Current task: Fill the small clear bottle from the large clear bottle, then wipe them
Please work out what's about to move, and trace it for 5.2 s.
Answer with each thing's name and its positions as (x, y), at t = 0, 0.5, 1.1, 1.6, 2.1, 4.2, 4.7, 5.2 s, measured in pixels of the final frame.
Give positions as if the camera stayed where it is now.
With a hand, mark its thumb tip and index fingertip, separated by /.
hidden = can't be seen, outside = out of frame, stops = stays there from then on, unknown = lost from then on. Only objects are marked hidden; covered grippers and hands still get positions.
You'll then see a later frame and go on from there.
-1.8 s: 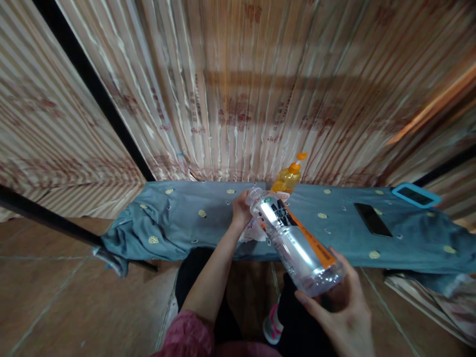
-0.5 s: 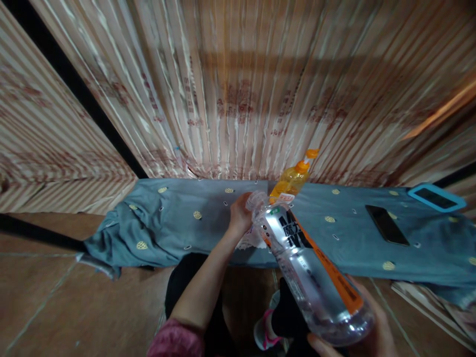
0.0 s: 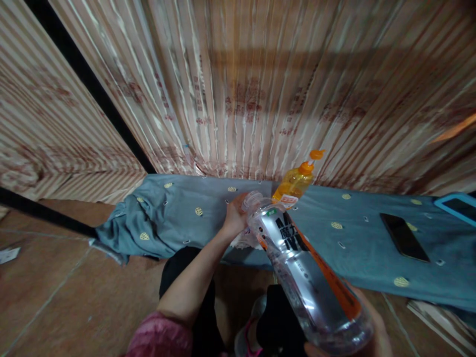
large clear bottle with silver and orange label: hidden (308, 271) (309, 248) (310, 253) (317, 262) hidden hidden (325, 276)
small clear bottle: (245, 207) (248, 205) (252, 205) stops

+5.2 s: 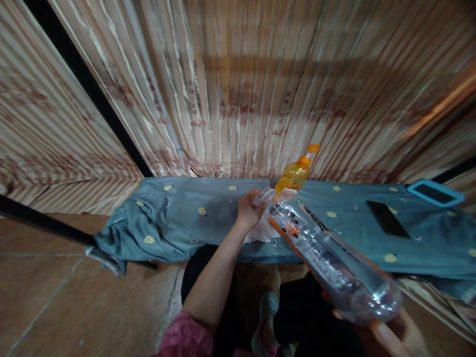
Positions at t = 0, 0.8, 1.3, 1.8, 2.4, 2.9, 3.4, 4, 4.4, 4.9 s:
right hand: (364, 314)/(353, 283) (364, 311)/(361, 280) (362, 312)/(361, 279) (363, 312)/(366, 282) (369, 311)/(371, 283) (365, 310)/(372, 281) (365, 310)/(371, 279) (367, 310)/(370, 277) (366, 310)/(370, 278) (364, 311)/(373, 282)

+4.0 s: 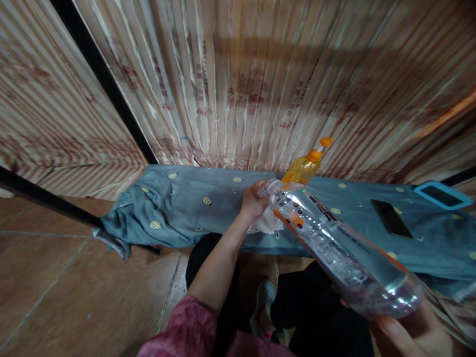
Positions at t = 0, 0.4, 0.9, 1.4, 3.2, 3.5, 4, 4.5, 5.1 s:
right hand: (369, 301)/(372, 271) (368, 300)/(373, 272) (367, 301)/(376, 275) (368, 299)/(372, 269) (360, 296)/(371, 269) (358, 296)/(372, 269) (360, 301)/(372, 269) stops

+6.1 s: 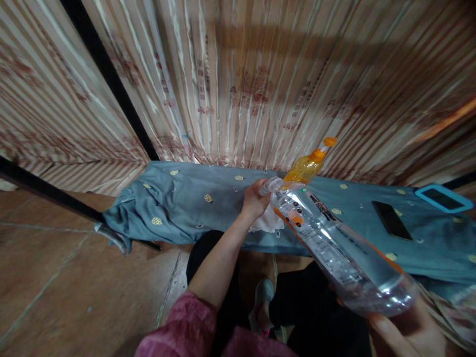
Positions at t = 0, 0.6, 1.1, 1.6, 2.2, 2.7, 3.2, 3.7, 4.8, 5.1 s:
right hand: (353, 299)/(368, 271) (355, 299)/(366, 270) (352, 298)/(364, 271) (352, 297)/(366, 268) (354, 298)/(366, 267) (358, 298)/(371, 264) (353, 295)/(383, 259) (352, 293)/(378, 258) (354, 289)/(384, 254) (352, 291)/(381, 255)

